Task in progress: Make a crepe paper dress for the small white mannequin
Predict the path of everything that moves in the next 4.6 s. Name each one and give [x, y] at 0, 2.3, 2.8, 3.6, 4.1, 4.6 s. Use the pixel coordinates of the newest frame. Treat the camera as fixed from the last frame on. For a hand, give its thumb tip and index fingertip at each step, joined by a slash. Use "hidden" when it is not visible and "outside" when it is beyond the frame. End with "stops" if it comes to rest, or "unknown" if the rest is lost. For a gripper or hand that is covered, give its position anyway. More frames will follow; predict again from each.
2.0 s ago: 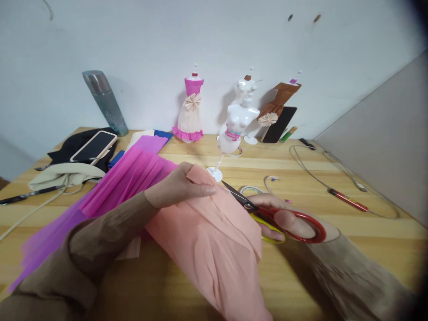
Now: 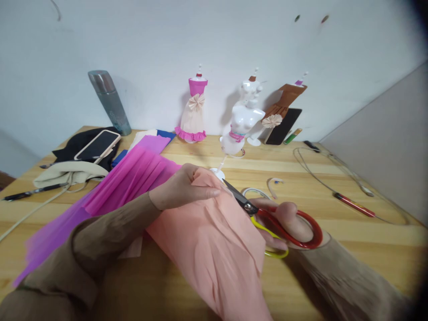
scissors with red and yellow handles: [258, 215] [274, 199] [315, 198] [242, 208] [230, 209] [230, 209]
large peach crepe paper sheet: [213, 239] [205, 245] [212, 265] [180, 248] [136, 206] hidden
peach crepe paper strip: hidden [250, 199] [297, 217] [241, 229] [238, 241] [239, 243]
left hand: [222, 194]/[225, 194] [215, 180]/[207, 184] [192, 214]/[209, 184] [186, 264]/[173, 275] [123, 212]/[138, 221] unknown
right hand: [282, 203]/[245, 229] [258, 216]/[250, 200] [294, 216]/[273, 187] [231, 222]/[225, 214] [221, 222]/[222, 223] [221, 223]/[218, 216]

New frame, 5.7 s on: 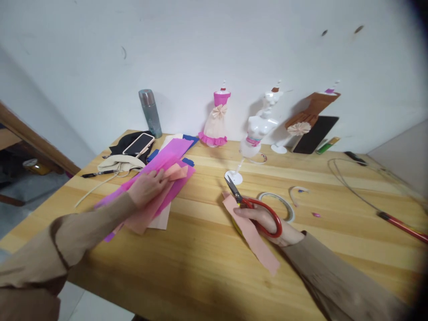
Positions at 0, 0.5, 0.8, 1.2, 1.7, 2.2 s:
scissors with red and yellow handles: [243, 202] [244, 203] [242, 204] [242, 204] [243, 205] [253, 211]
large peach crepe paper sheet: [155, 196] [157, 224] [146, 241] stops
magenta crepe paper sheet: [171, 189] [171, 186] [176, 184] [173, 191] [173, 205] [169, 209]
left hand: [160, 179]/[175, 172] [184, 205]/[186, 181] [191, 222]/[201, 206] [199, 192]/[202, 182] [188, 195]/[191, 186] [220, 212]/[213, 207]
right hand: [234, 211]/[228, 202] [234, 211]/[229, 204] [235, 215]/[229, 204] [235, 216]/[228, 206] [235, 216]/[225, 204] [249, 224]/[232, 209]

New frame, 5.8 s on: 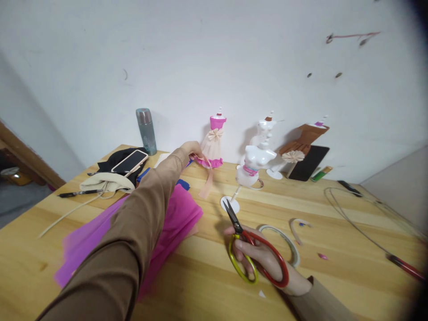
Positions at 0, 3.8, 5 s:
scissors with red and yellow handles: [241, 236] [223, 258] [223, 258]
peach crepe paper strip: [208, 177] [228, 156] [356, 286]
left hand: [206, 156]/[202, 156] [210, 152]/[209, 152] outside/[338, 281]

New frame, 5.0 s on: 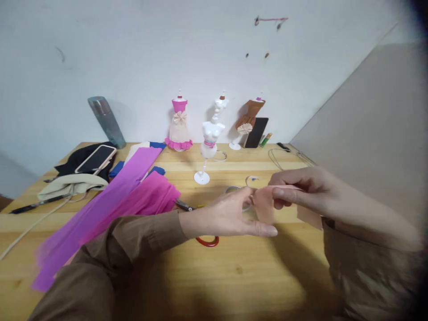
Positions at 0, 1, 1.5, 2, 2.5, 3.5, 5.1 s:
peach crepe paper strip: [269, 202] [243, 196] [281, 195] [281, 203] [281, 204] [264, 218] [252, 228]
white tape roll: [233, 192] hidden hidden [245, 190] [233, 190] [215, 193] [218, 188]
left hand: [275, 234]/[264, 204] [236, 182]/[246, 194] unknown
right hand: [268, 193]/[277, 208] [238, 189]/[223, 184] [254, 175]/[244, 172] [262, 167]/[256, 182] [273, 171]/[272, 177] [241, 191]/[250, 201] [234, 191]/[237, 192]

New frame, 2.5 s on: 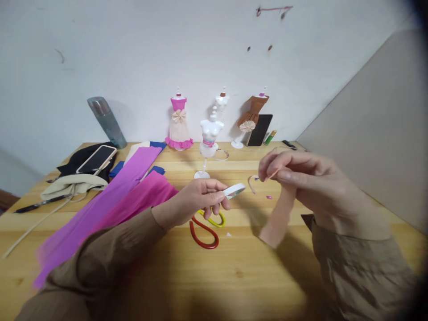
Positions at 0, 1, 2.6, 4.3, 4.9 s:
peach crepe paper strip: [282, 207] [264, 222] [250, 232] [258, 226] [232, 234]
white tape roll: [232, 191] [213, 195] [216, 189] [209, 182] [203, 185]
left hand: [233, 196]/[232, 200] [207, 188]/[203, 201] [195, 180]/[193, 185] [207, 196]/[211, 199] [207, 185]/[203, 199]
right hand: [273, 171]/[272, 178] [240, 193]/[250, 203] [232, 193]/[235, 194] [234, 193]/[235, 203] [212, 201]/[215, 211]

